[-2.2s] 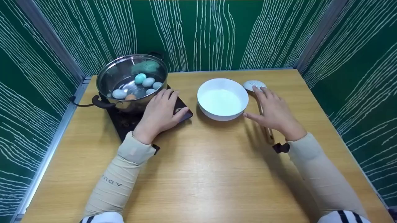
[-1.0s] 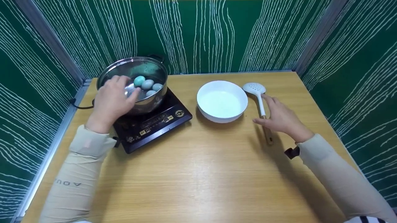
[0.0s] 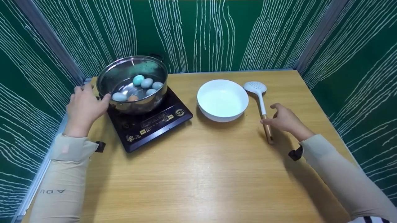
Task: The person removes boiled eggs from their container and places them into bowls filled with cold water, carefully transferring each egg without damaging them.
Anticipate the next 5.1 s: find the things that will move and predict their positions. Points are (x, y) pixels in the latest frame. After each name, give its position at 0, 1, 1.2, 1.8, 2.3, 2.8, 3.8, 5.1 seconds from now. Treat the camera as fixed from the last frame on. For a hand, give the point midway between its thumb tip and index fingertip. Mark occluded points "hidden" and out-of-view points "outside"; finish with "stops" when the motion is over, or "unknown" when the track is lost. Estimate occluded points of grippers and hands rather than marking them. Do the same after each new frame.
white slotted spoon with wooden handle: (262, 104) (261, 104) (262, 104) (264, 101) (270, 98) (268, 88) (250, 77) (222, 69)
left hand: (107, 88) (110, 98) (111, 98) (108, 97) (110, 97) (107, 96) (115, 98) (110, 98)
right hand: (274, 112) (272, 125) (271, 125) (274, 119) (280, 113) (281, 106) (272, 99) (257, 89)

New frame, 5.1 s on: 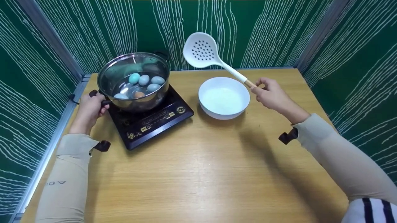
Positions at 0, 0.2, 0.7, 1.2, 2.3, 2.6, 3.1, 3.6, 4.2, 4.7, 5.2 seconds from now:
white slotted spoon with wooden handle: (225, 66) (220, 65) (211, 59) (197, 58) (176, 61) (174, 64) (171, 65) (167, 64) (163, 67) (158, 74) (153, 85)
pale blue-gray egg: (144, 80) (144, 80) (144, 80) (144, 80) (144, 80) (144, 80) (144, 80) (144, 80) (144, 80) (135, 91) (132, 93)
right hand: (259, 86) (256, 85) (248, 77) (235, 73) (216, 68) (212, 68) (206, 67) (198, 68) (193, 67) (187, 72) (180, 77)

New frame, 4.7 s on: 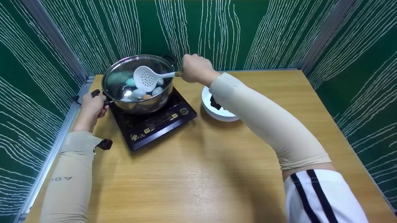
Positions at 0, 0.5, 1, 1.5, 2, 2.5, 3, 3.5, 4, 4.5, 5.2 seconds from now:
white slotted spoon with wooden handle: (161, 76) (156, 87) (151, 92) (153, 88) (156, 84) (165, 76) (173, 69) (183, 66) (195, 63) (210, 65) (230, 73)
pale blue-gray egg: (138, 94) (135, 95) (132, 97) (130, 93) (133, 86) (144, 77) (150, 68) (161, 65) (173, 61) (187, 63) (209, 70)
right hand: (190, 74) (184, 79) (179, 84) (183, 82) (191, 78) (201, 71) (211, 65) (222, 63) (237, 60) (252, 63) (273, 73)

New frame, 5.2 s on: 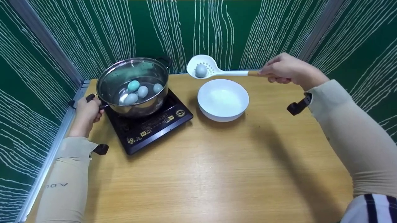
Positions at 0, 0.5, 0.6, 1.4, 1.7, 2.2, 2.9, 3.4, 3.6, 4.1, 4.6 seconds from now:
white slotted spoon with wooden handle: (225, 73) (234, 84) (236, 86) (238, 96) (237, 98) (243, 88) (244, 77) (241, 70) (237, 67) (222, 63) (208, 58)
pale blue-gray egg: (201, 71) (212, 82) (212, 84) (214, 99) (213, 103) (218, 104) stops
right hand: (267, 72) (275, 84) (276, 87) (277, 97) (276, 98) (281, 92) (284, 82) (280, 75) (276, 73) (263, 66) (251, 62)

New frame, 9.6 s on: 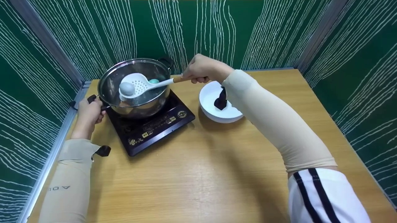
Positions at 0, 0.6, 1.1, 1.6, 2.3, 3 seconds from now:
white slotted spoon with wooden handle: (153, 86) (162, 80) (168, 78) (172, 75) (182, 71) (197, 66)
pale blue-gray egg: (127, 89) (133, 84) (139, 81) (141, 77) (151, 73) (167, 66)
right hand: (191, 77) (201, 73) (207, 72) (210, 70) (222, 67) (240, 63)

